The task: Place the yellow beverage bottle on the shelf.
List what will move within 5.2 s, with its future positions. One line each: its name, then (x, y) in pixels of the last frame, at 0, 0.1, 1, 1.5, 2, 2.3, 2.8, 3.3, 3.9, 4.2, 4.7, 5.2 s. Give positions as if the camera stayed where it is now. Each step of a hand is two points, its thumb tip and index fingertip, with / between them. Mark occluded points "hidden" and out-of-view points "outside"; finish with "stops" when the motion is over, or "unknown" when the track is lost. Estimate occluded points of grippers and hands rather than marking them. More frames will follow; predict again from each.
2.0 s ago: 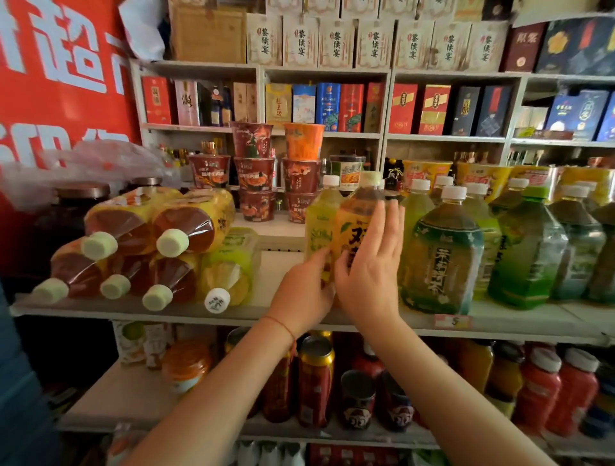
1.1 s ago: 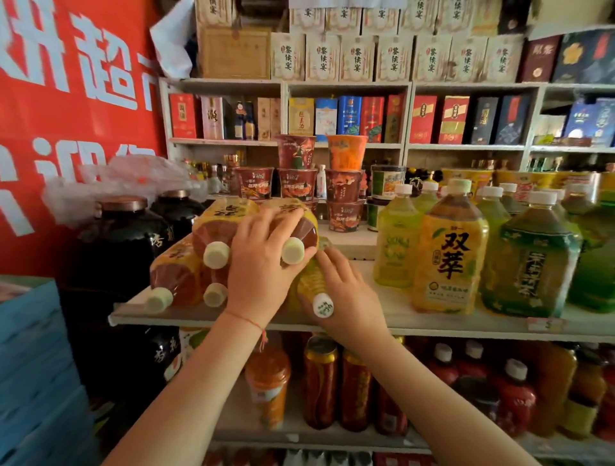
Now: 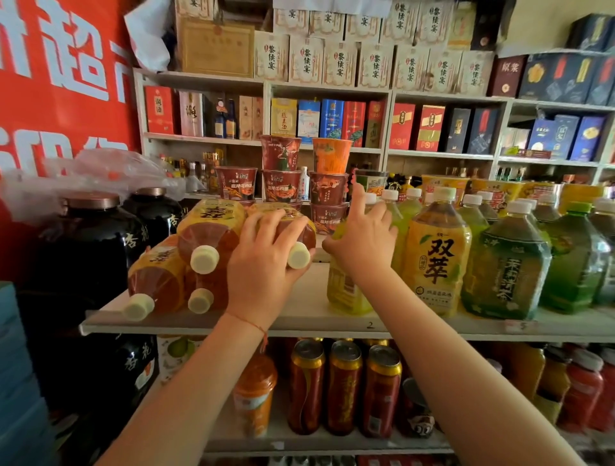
yellow tea bottle: (286, 231) (285, 230) (314, 253) (315, 245) (331, 238) (341, 227) (348, 230) (336, 227) stops
yellow tea bottle: (267, 280) (267, 280) (267, 280) (267, 280) (267, 280) (267, 280) (267, 280) (260, 277) (283, 247) (289, 240) (289, 240) (284, 235)
light green drink bottle: (354, 264) (359, 267) (373, 254) stops
left hand: (307, 250)/(297, 220) (306, 249)/(297, 219) (339, 211)/(321, 209) (334, 229)/(309, 194) (343, 236)/(317, 196) (356, 247)/(347, 237) (342, 242)/(362, 250) (249, 229)/(235, 204) (234, 245)/(215, 216) stops
right hand: (323, 237)/(360, 184) (332, 242)/(367, 187) (312, 264)/(339, 216) (346, 242)/(349, 217) (341, 269)/(349, 237) (345, 267)/(351, 237) (348, 264)/(350, 236) (237, 329)/(249, 252) (282, 204)/(290, 214) (278, 188)/(282, 198) (265, 264)/(315, 216) (266, 258)/(294, 252)

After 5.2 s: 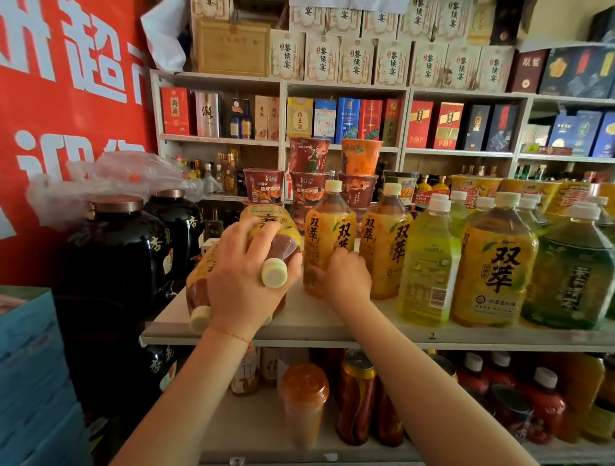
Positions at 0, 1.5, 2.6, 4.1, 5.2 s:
yellow tea bottle: (269, 238) (370, 249) (366, 256) stops
yellow tea bottle: (330, 240) (320, 232) stops
yellow tea bottle: (271, 297) (271, 297) (264, 273) (271, 241) (251, 265)
yellow tea bottle: (203, 286) (203, 286) (203, 286) (219, 284) (217, 237)
left hand: (294, 253)/(272, 228) (345, 252)/(348, 246) (258, 280)/(272, 236) (240, 255)/(243, 251) (233, 270)/(206, 228)
right hand: (312, 265)/(339, 258) (357, 265)/(371, 227) (306, 156)/(309, 182) (260, 283)/(296, 257) (229, 185)/(232, 200)

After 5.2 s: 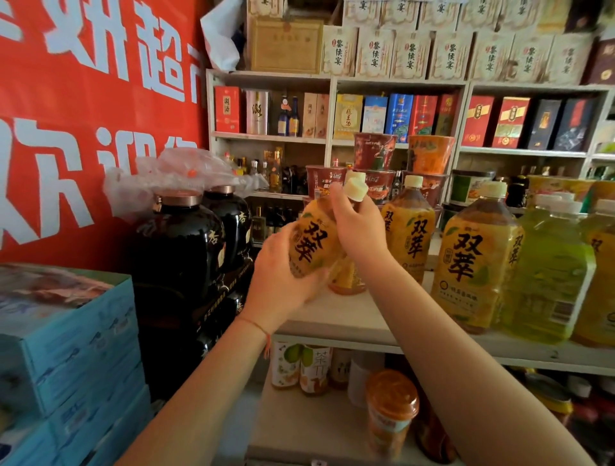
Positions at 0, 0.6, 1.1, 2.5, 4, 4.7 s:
yellow tea bottle: (598, 279) (598, 279) (598, 279) (598, 279) (597, 273) outside
yellow tea bottle: (476, 259) (476, 259) (476, 259) (358, 244) (345, 242) (345, 242)
yellow tea bottle: (407, 231) (407, 231) (407, 231) (408, 235) (398, 220) (398, 220)
yellow tea bottle: (348, 264) (353, 234) (337, 228) (322, 200) stops
yellow tea bottle: (319, 233) (305, 237) stops
light green drink bottle: (546, 273) (546, 273) (546, 273) (546, 273) (523, 269) (547, 274)
left hand: (332, 269)/(300, 225) (327, 259)/(290, 230) (320, 253)/(295, 229) (388, 272)/(338, 211) (562, 277)/(493, 227) (613, 289)/(507, 247)
right hand: (334, 181)/(330, 196) (344, 244)/(379, 230) (348, 255)/(343, 253) (409, 231)/(454, 214) (594, 245)/outside outside

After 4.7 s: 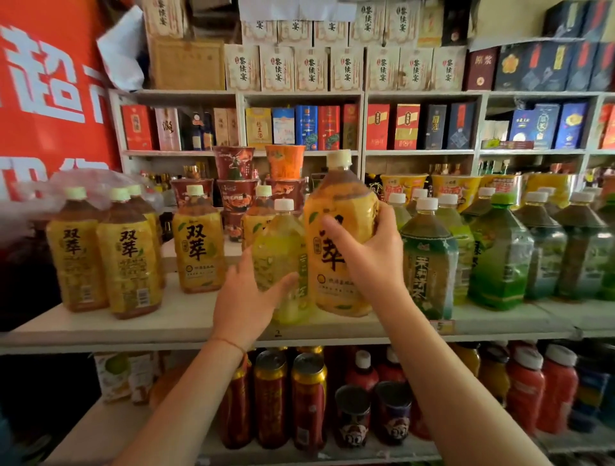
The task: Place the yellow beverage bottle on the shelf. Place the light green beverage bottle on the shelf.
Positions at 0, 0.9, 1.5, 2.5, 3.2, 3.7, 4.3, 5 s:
yellow tea bottle: (340, 235) (210, 243) (186, 250) (172, 249) (172, 249) (172, 249) (165, 254) (183, 253)
yellow tea bottle: (258, 221) (258, 221) (244, 241) (188, 245) (20, 254) (75, 253) stops
light green drink bottle: (283, 263) (324, 261) (324, 261) (324, 261) (324, 261) (324, 261) (324, 261) (316, 257)
left hand: (303, 271)/(259, 243) (160, 270)/(157, 244) (203, 277)/(174, 220) (135, 252)/(157, 227) (58, 272)/(4, 234) (84, 269)/(65, 240) (83, 248)/(95, 241) (332, 275)/(289, 221)
right hand: (321, 221)/(355, 203) (179, 224)/(225, 216) (224, 215)/(249, 202) (153, 225)/(204, 182) (38, 223)/(70, 198) (96, 245)/(100, 213) (134, 235)/(140, 216) (322, 266)/(331, 276)

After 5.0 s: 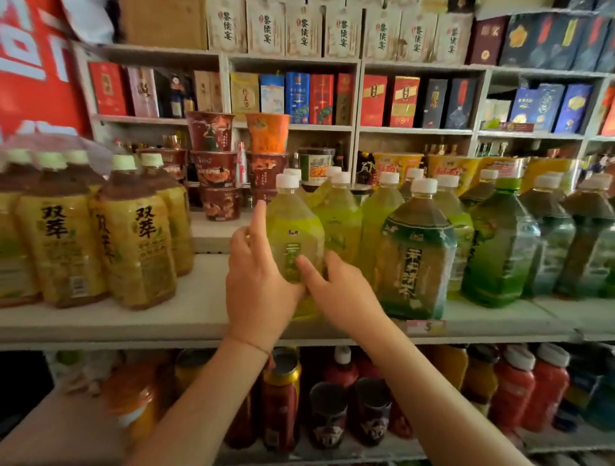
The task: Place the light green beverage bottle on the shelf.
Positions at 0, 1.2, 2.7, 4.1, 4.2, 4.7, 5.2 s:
light green drink bottle: (291, 245) (230, 243) (200, 237) stops
light green drink bottle: hidden (285, 236) (239, 193) stops
light green drink bottle: (339, 223) (339, 223) (267, 243) (256, 241) stops
light green drink bottle: (323, 192) (323, 192) (327, 218) (295, 224) stops
light green drink bottle: (381, 221) (381, 221) (381, 221) (381, 221) (381, 221) (384, 236) (360, 245)
light green drink bottle: (455, 231) (455, 231) (455, 231) hidden hidden hidden (426, 192)
dark green tea bottle with white cap: (416, 252) (416, 252) (416, 252) (404, 258) (405, 256) (456, 246) (482, 252)
left hand: (309, 266)/(258, 202) (256, 276)/(194, 203) (307, 232)/(259, 168) (370, 260)/(364, 229) (387, 256)/(386, 239) (423, 190)/(430, 186) (451, 187)/(441, 171)
right hand: (297, 256)/(309, 267) (275, 175)/(284, 184) (298, 164)/(298, 170) (402, 188)/(428, 181) (403, 190)/(418, 200) (482, 169)/(479, 190) (493, 176)/(499, 193)

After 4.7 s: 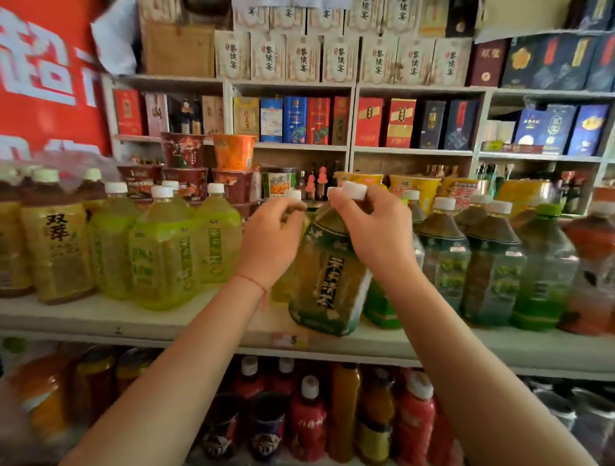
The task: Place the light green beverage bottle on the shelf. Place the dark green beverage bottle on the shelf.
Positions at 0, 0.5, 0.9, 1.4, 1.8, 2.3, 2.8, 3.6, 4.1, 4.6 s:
light green drink bottle: (290, 250) (284, 258) (284, 258) (284, 258) (284, 258) (275, 250) (261, 238) stops
light green drink bottle: hidden (329, 208) (310, 233) (215, 241) (214, 258) (210, 262) (210, 261) (203, 256) stops
dark green tea bottle with white cap: (332, 261) (356, 268) (358, 279) (329, 257) (331, 260) (337, 252) (337, 252) (322, 259) (320, 257) (361, 253)
green tea bottle with green cap: (384, 298) (384, 298) (384, 298) (384, 298) (384, 298) (384, 298) (384, 298) (370, 256) (379, 258) (497, 250)
left hand: (297, 206)/(309, 202) (345, 204)/(344, 189) (319, 182)/(313, 170) (222, 170)/(211, 152) (224, 195)/(214, 173) (213, 195)/(224, 186) (210, 202)/(216, 183) (345, 276)/(307, 223) (347, 268)/(300, 218) (383, 245)/(335, 221)
right hand: (335, 186)/(344, 207) (347, 194)/(356, 210) (342, 188)/(354, 216) (315, 184)/(330, 204) (324, 194)/(330, 181) (260, 278)/(256, 208) (268, 227)/(257, 205) (337, 191)/(349, 201) (354, 248)/(393, 208) (488, 212)/(505, 181)

